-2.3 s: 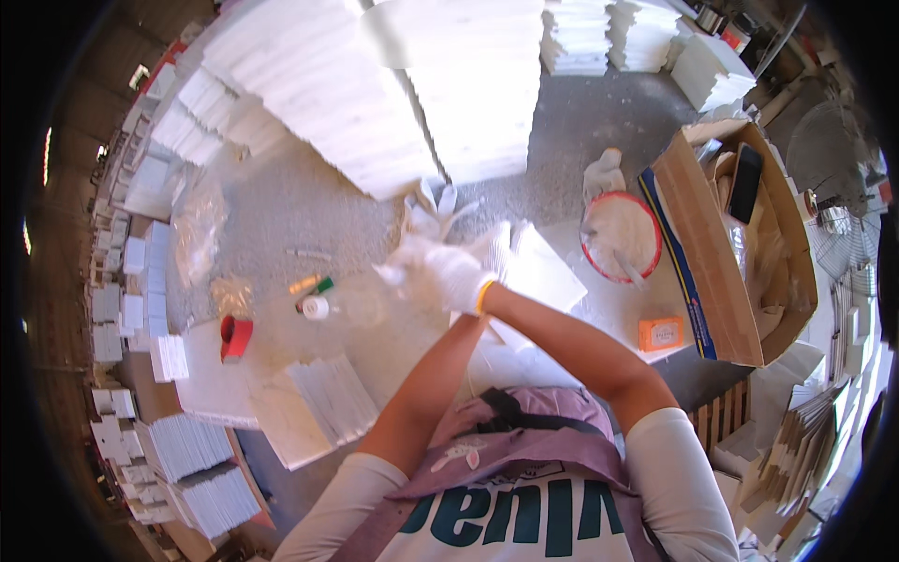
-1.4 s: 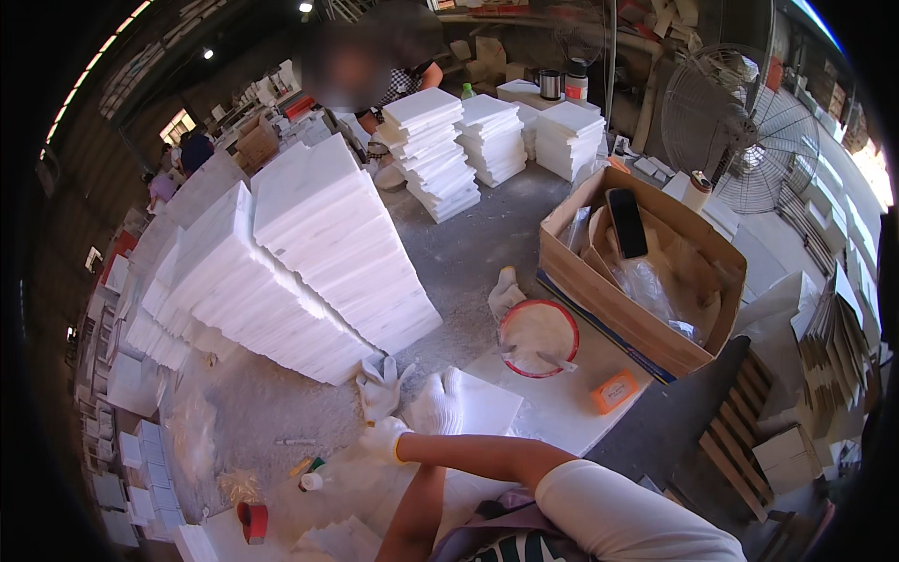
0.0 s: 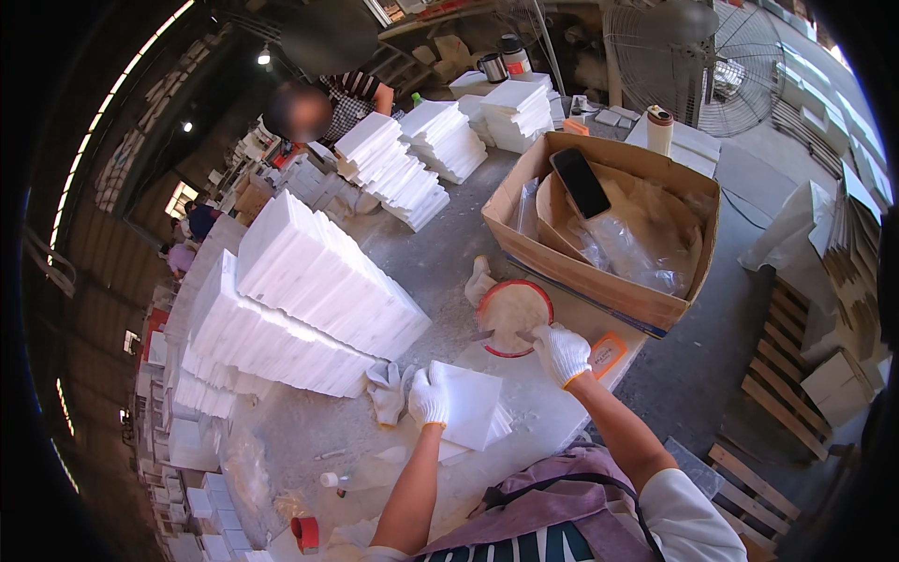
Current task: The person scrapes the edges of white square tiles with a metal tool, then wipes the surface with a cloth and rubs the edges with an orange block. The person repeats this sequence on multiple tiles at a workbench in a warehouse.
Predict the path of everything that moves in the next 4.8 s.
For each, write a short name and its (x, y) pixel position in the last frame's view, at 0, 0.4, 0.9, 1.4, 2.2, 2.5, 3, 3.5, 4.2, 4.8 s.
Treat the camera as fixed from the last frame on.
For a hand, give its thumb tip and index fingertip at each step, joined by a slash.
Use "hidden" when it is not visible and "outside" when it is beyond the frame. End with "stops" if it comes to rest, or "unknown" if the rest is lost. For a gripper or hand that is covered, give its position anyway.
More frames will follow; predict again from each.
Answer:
flat metal scraper blade: (528, 337) (535, 335) (541, 370) (545, 368) (538, 368) (531, 373) (514, 385) (499, 397) (499, 401) (503, 405)
white square marble tile: (464, 403) (462, 404) (466, 403) (468, 403) (475, 410) (474, 412) (479, 417) (483, 418) stops
left hand: (434, 364)/(431, 375) (433, 364)/(428, 375) (436, 361)/(431, 375) (439, 362)/(433, 373) (455, 375)/(436, 364) (467, 380)/(451, 366) (474, 388)/(465, 374) stops
right hand: (538, 343)/(538, 337) (553, 351)/(553, 335) (555, 380)/(551, 377) (563, 377)/(559, 374) (558, 375)/(553, 369) (554, 376)/(549, 370) (536, 382)/(530, 375) (520, 385)/(514, 382) (525, 394)/(515, 389) (526, 392)/(515, 391)

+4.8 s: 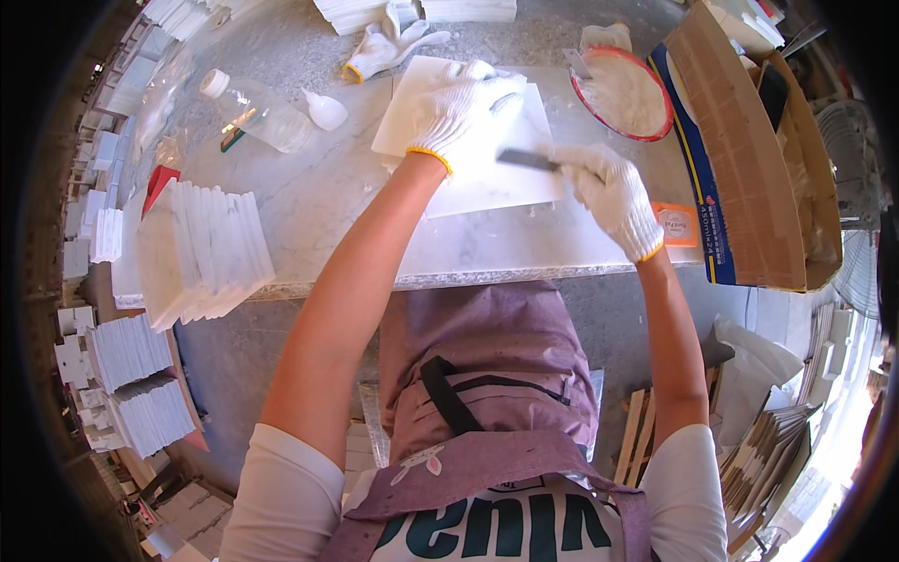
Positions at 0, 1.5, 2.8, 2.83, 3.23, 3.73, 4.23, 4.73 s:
flat metal scraper blade: (531, 160) (508, 289) (484, 261) (477, 263) (468, 274) (500, 286) (507, 295) (500, 268)
flat metal scraper blade: (577, 65) (577, 65) (577, 65) (577, 65) (577, 65) (569, 117) (557, 179) (542, 245)
left hand: (508, 102)/(518, 88) (518, 311)/(518, 302) (512, 295)/(512, 270) (508, 292)/(508, 268) (475, 311)/(487, 299) (496, 320)/(502, 306) (501, 329)/(506, 326) (499, 301)/(503, 301)
right hand: (572, 173)/(557, 160) (532, 321)/(544, 271) (519, 301)/(508, 289) (514, 302)/(503, 291) (590, 83)/(593, 46) (591, 68)/(578, 40) (584, 62)/(577, 58) (579, 254)/(591, 237)

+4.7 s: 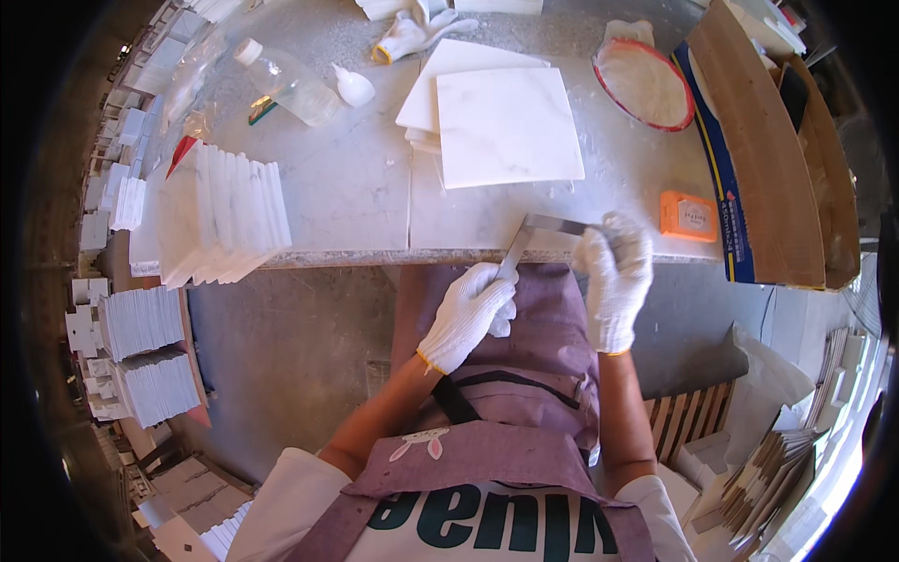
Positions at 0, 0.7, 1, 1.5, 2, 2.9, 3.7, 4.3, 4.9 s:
flat metal scraper blade: (515, 249) (514, 233) (516, 230) (521, 233) (522, 232) (516, 235) (518, 233) (517, 233) (510, 238)
flat metal scraper blade: (558, 225) (498, 236) (499, 236) (492, 242) (488, 243) (493, 245) (495, 246) (492, 251) (510, 222)
left hand: (513, 281)/(517, 283) (499, 268)/(503, 271) (501, 268)/(506, 267) (503, 270)/(509, 273) (502, 269)/(506, 274) stops
right hand: (594, 235)/(608, 219) (523, 272)/(520, 245) (522, 271)/(519, 243) (511, 276)/(506, 252) (513, 277)/(509, 250) (521, 273)/(517, 245) (527, 274)/(523, 245) (528, 274)/(522, 247) (531, 262)/(527, 238)

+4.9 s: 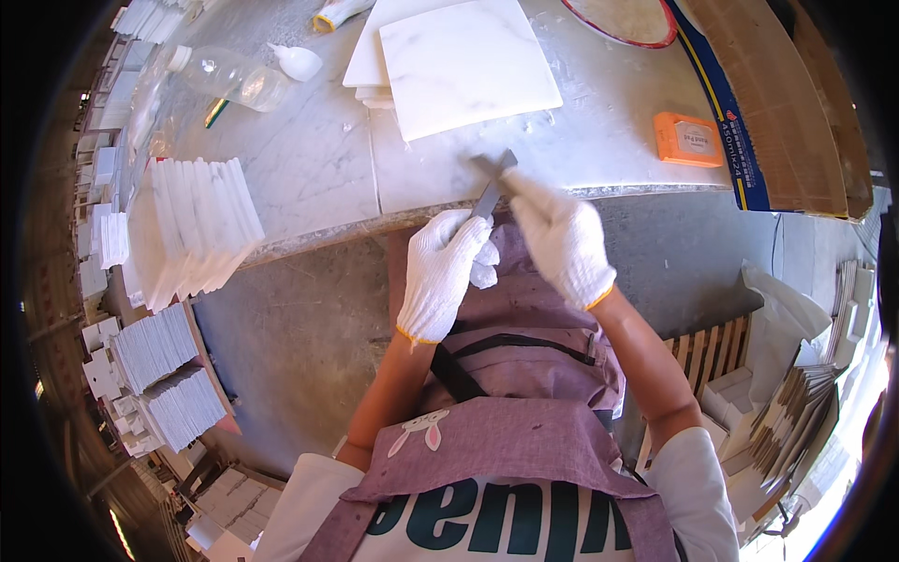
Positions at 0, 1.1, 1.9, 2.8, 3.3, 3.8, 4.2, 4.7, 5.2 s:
flat metal scraper blade: (493, 185) (497, 181) (505, 180) (509, 180) hidden hidden hidden outside outside
flat metal scraper blade: (492, 169) (481, 186) (532, 161) (509, 182) (542, 182) (580, 188) (598, 174) (665, 21) (630, 25)
left hand: (482, 222)/(488, 222) (481, 224)/(487, 226) (477, 214)/(482, 193) (482, 220)/(479, 197) (506, 230)/(505, 205) (442, 194)/(430, 181) (473, 192)/(461, 170) outside outside
right hand: (521, 209)/(513, 183) (520, 211)/(513, 181) (549, 208)/(540, 177) (540, 218)/(535, 187) (564, 224)/(586, 171) (599, 211)/(572, 177) (626, 220)/(600, 185) (692, 25)/(680, 22) (645, 21)/(644, 22)

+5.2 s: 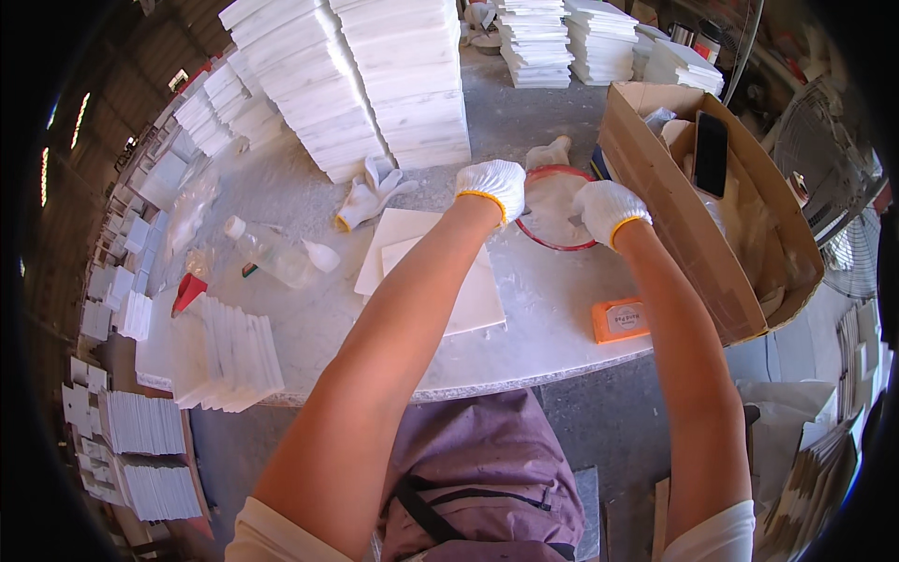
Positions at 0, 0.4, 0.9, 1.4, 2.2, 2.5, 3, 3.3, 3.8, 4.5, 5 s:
white square marble tile: (452, 287) (452, 287) (450, 276) (447, 288) (462, 294) (467, 297) (461, 296) stops
orange sanding block: (621, 319) (621, 319) (617, 312) (542, 309) (526, 285) (537, 325) (529, 287) (529, 289) (540, 301) (536, 281) (533, 340)
left hand: (508, 195)/(504, 194) (465, 198)/(444, 159) (474, 328)/(477, 281) (474, 295)/(475, 255) (482, 270)/(477, 234) (485, 270)/(481, 237) (481, 265)/(477, 233) (481, 265)/(481, 233) (477, 265)/(479, 235) (470, 266)/(471, 241) (471, 261)/(472, 238)
right hand: (588, 212)/(588, 212) (600, 262)/(610, 207) (627, 331)/(623, 284) (553, 306)/(546, 297) (526, 274)/(533, 268) (529, 316)/(548, 302) (526, 305)/(543, 295) (534, 305)/(535, 301) (539, 306)/(542, 304) (532, 303)/(547, 283) (529, 326)/(540, 317)

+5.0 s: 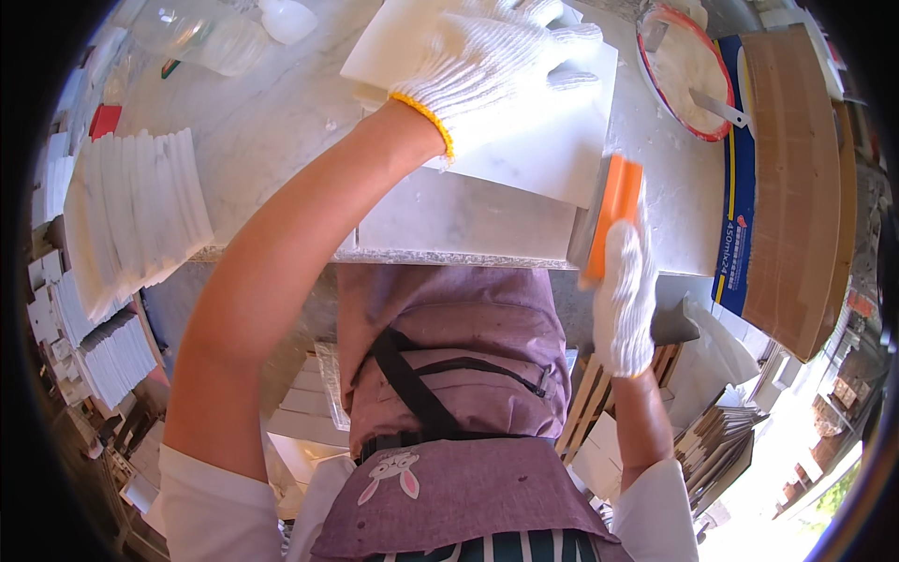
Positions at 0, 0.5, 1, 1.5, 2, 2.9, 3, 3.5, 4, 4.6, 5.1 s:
white square marble tile: (530, 121) (525, 116) (527, 118) (526, 111) (526, 116) (524, 106) (516, 100) (515, 102) (518, 96) stops
orange sanding block: (610, 219) (621, 151) (607, 218) (621, 142) (598, 223) (618, 137) (605, 167) (599, 208) (626, 241) (691, 223) (691, 223)
left hand: (584, 80)/(588, 43) (580, 74)/(592, 45) (580, 84)/(595, 51) (583, 81)/(594, 49) (579, 78)/(591, 42) (589, 90)/(602, 48) (561, 74)/(569, 41) (558, 69)/(570, 34) (561, 73)/(575, 37) (565, 62)/(581, 32) (545, 58)/(563, 33)
right hand: (631, 213)/(618, 186) (620, 210)/(610, 177) (614, 218)/(605, 194) (627, 178)/(614, 158) (614, 217)/(614, 185) (613, 182)/(617, 142) (611, 183)/(610, 151) (605, 217)/(610, 176) (621, 258)/(654, 210) (543, 200)/(570, 125) (521, 332)/(534, 278)

